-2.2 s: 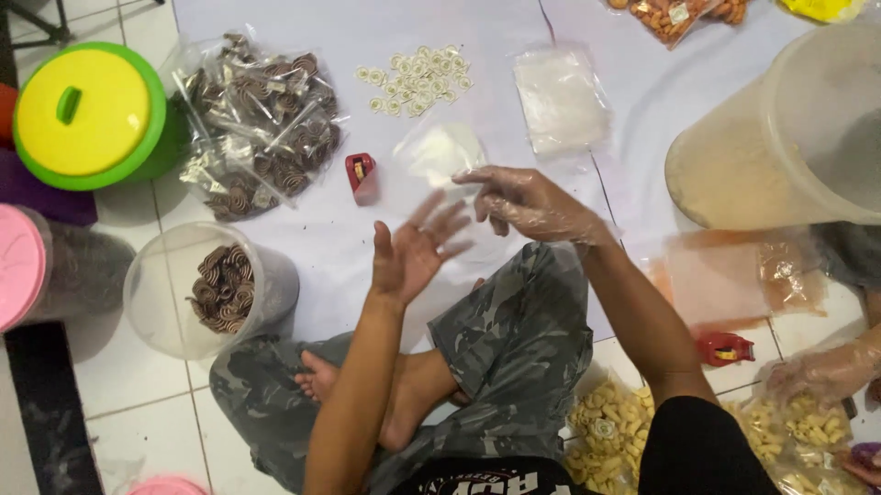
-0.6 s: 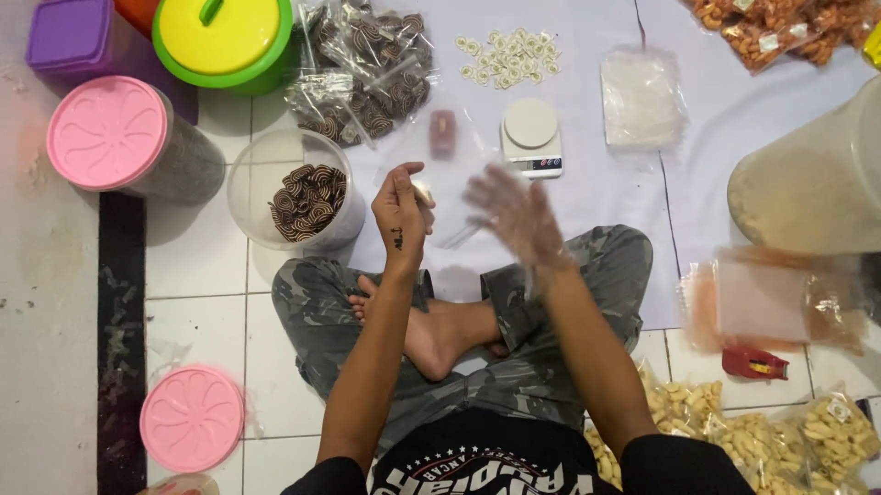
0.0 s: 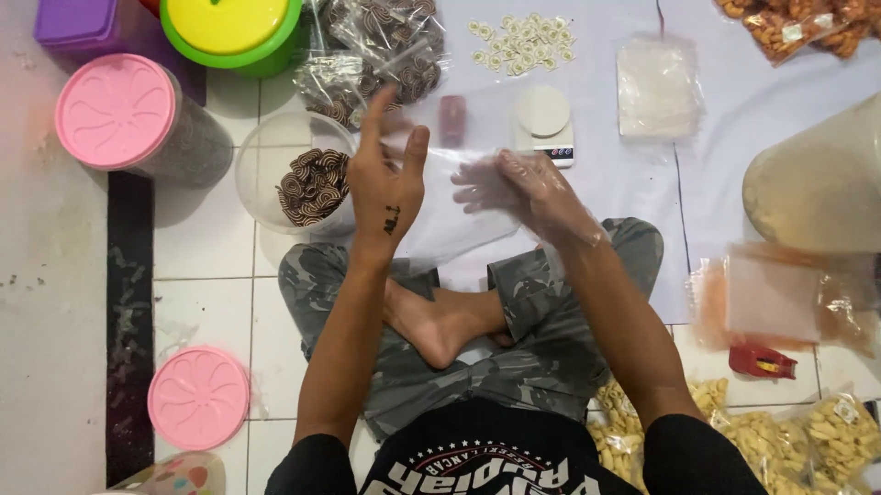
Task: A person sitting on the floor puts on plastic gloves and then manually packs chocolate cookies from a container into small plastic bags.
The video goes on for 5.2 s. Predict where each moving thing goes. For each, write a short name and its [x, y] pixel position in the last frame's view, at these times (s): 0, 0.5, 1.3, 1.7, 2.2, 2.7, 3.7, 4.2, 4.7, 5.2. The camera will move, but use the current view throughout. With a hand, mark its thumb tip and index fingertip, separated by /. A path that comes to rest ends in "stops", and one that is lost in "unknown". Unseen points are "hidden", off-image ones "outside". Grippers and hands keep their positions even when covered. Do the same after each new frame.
clear plastic bag: [452, 186] [516, 150] [507, 148] [477, 180] [448, 185] [459, 189] [434, 189] [425, 175] [410, 195] [446, 182]
left hand: [422, 130]/[394, 93] [489, 219]/[485, 182] [462, 242]/[462, 205] [462, 201]/[456, 172] [479, 215]/[462, 170] [476, 216]/[469, 181] [490, 232]/[471, 204] [491, 239]/[484, 210] [502, 248]/[493, 217] [504, 246]/[502, 220]
right hand: [498, 159]/[467, 169] [543, 168]/[479, 154] [571, 143]/[521, 114] [612, 165]/[651, 116] [497, 227]/[500, 194] [496, 225]/[508, 198] [490, 224]/[502, 212] [504, 235]/[506, 208] [503, 227]/[506, 214] [520, 213]/[521, 223]

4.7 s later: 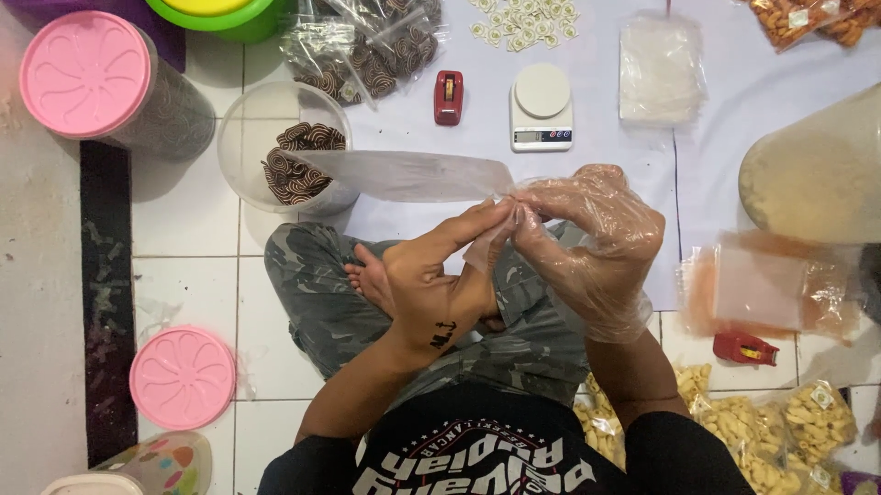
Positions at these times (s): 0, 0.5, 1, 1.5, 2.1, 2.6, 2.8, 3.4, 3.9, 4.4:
clear plastic bag: [413, 179] [453, 165] [473, 197] [534, 231] [530, 266] [545, 265] [551, 266] [547, 267] [548, 254] [546, 261]
left hand: [510, 239]/[503, 205] [514, 237]/[513, 210] [467, 212]/[468, 194] [525, 231]/[515, 219] [497, 260]/[485, 247] [514, 248]/[517, 230] [518, 254]/[521, 234] [512, 258]/[518, 235] [507, 245]/[509, 234] [505, 233]/[509, 242]
right hand: [512, 217]/[518, 203] [530, 201]/[531, 212] [615, 200]/[588, 204] [526, 212]/[520, 210] [532, 245]/[528, 230] [546, 259]/[524, 235] [546, 258]/[528, 240] [533, 258]/[526, 243] [528, 255]/[522, 244] [532, 237]/[519, 254]

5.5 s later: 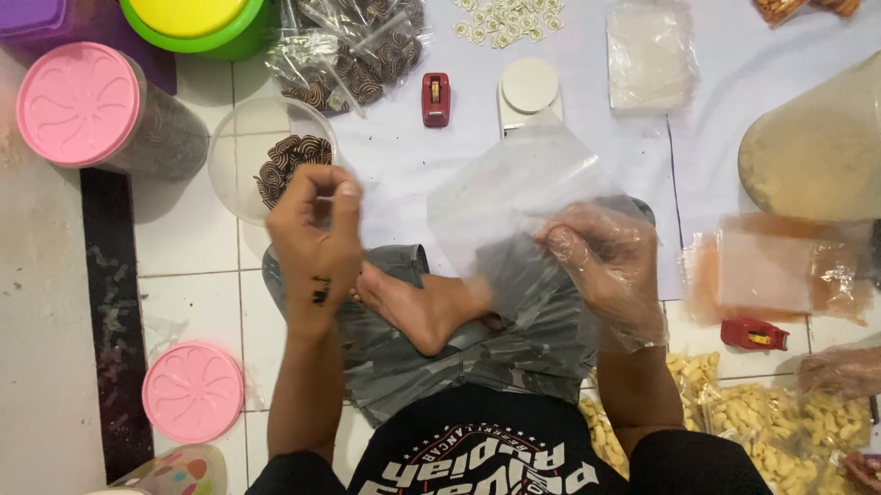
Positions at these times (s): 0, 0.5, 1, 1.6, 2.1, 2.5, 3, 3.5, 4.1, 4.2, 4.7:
clear plastic bag: [516, 203] [521, 230] [498, 232] [494, 230] [474, 265] [483, 270] [489, 229] [494, 258] [484, 230] [475, 217] [480, 232]
left hand: [343, 185]/[352, 189] [74, 298]/[86, 317] [232, 276]/[150, 225] [451, 217]/[464, 220] [450, 217]/[454, 240] [466, 247]/[461, 229] [457, 242]/[415, 144] [473, 247]/[477, 241] [457, 237]/[430, 152] [458, 241]/[438, 218] [456, 270]/[428, 231]
right hand: [546, 228]/[537, 243] [540, 237]/[532, 234] [526, 230]/[517, 231] [592, 311]/[598, 261] [529, 206]/[499, 240] [519, 209]/[501, 222] [515, 213]/[492, 227] [537, 211]/[513, 190] [504, 221]/[491, 236] [508, 209]/[491, 233] [538, 206]/[520, 209]

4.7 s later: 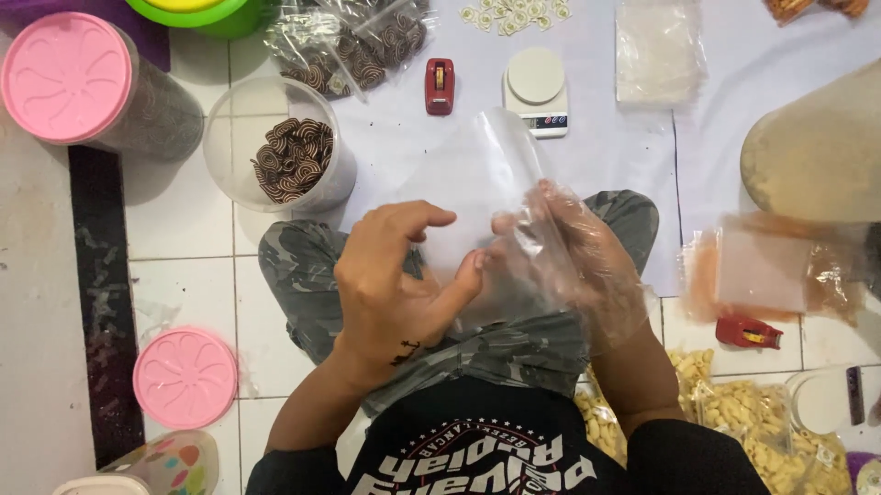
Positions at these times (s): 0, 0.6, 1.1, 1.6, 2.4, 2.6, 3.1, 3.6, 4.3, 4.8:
clear plastic bag: [493, 220] [509, 253] [495, 219] [496, 247] [463, 249] [463, 246] [476, 258] [490, 241] [466, 235] [504, 191]
left hand: [473, 259]/[447, 218] [468, 254]/[486, 233] [465, 245]/[497, 232] [500, 272]/[516, 244] [515, 281]/[521, 262] [522, 284]/[526, 261] [524, 289]/[527, 267] [520, 301]/[527, 279] [490, 283]/[492, 262] [520, 249]/[456, 194]
right hand: [554, 194]/[536, 197] [536, 187]/[530, 224] [612, 180]/[624, 176] [518, 253]/[537, 234] [523, 271]/[536, 257] [530, 279]/[535, 255] [535, 282]/[537, 261] [525, 285]/[534, 271] [592, 267]/[610, 232] [565, 288]/[520, 203]

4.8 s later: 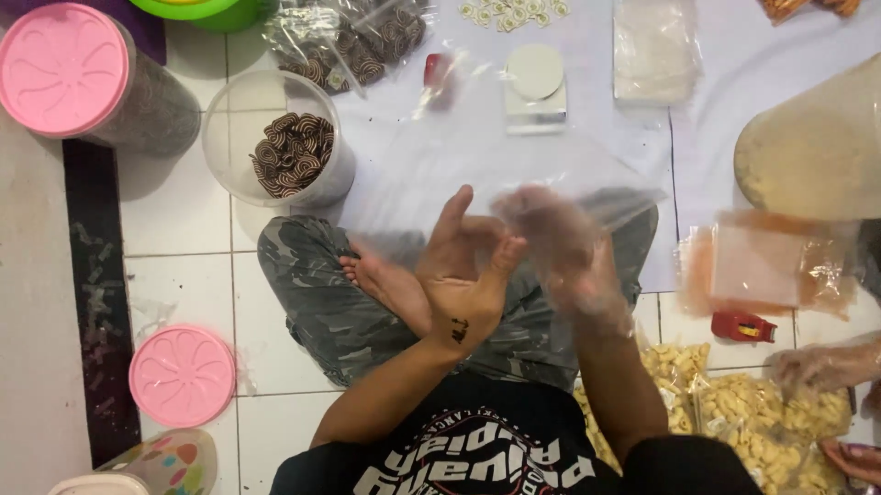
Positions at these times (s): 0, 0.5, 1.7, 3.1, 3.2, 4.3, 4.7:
clear plastic bag: [509, 186] [529, 207] [546, 241] [572, 241] stops
left hand: [524, 244]/[461, 187] [412, 268]/[361, 258] [504, 248]/[507, 242] [521, 273]/[514, 234] [525, 265]/[512, 233] [512, 261]/[515, 248] [503, 244]/[507, 234]
right hand: [569, 282]/[525, 198] [544, 212]/[527, 207] [532, 242]/[519, 258] [572, 252]/[544, 242] [540, 307]/[519, 243] [531, 266]/[534, 259] [520, 248]/[520, 242]

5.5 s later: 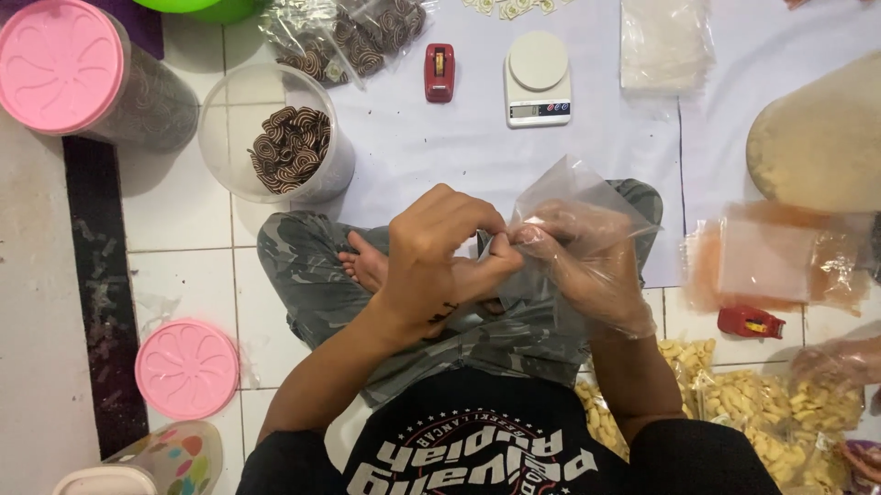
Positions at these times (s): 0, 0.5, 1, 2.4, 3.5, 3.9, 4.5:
clear plastic bag: [571, 234] [572, 235] [571, 234] [558, 241] [552, 234] [548, 237] [587, 206]
left hand: [499, 228]/[500, 235] [494, 237]/[497, 246] [504, 238]/[506, 229] [502, 241]/[502, 232] [492, 238]/[494, 244] [489, 231]/[490, 234] [507, 226]/[511, 218]
right hand: [515, 222]/[508, 243] [513, 233]/[508, 253] [519, 227]/[513, 253] [523, 231]/[512, 237] [516, 249]/[511, 249] [509, 252]/[513, 261] [536, 230]/[535, 221]

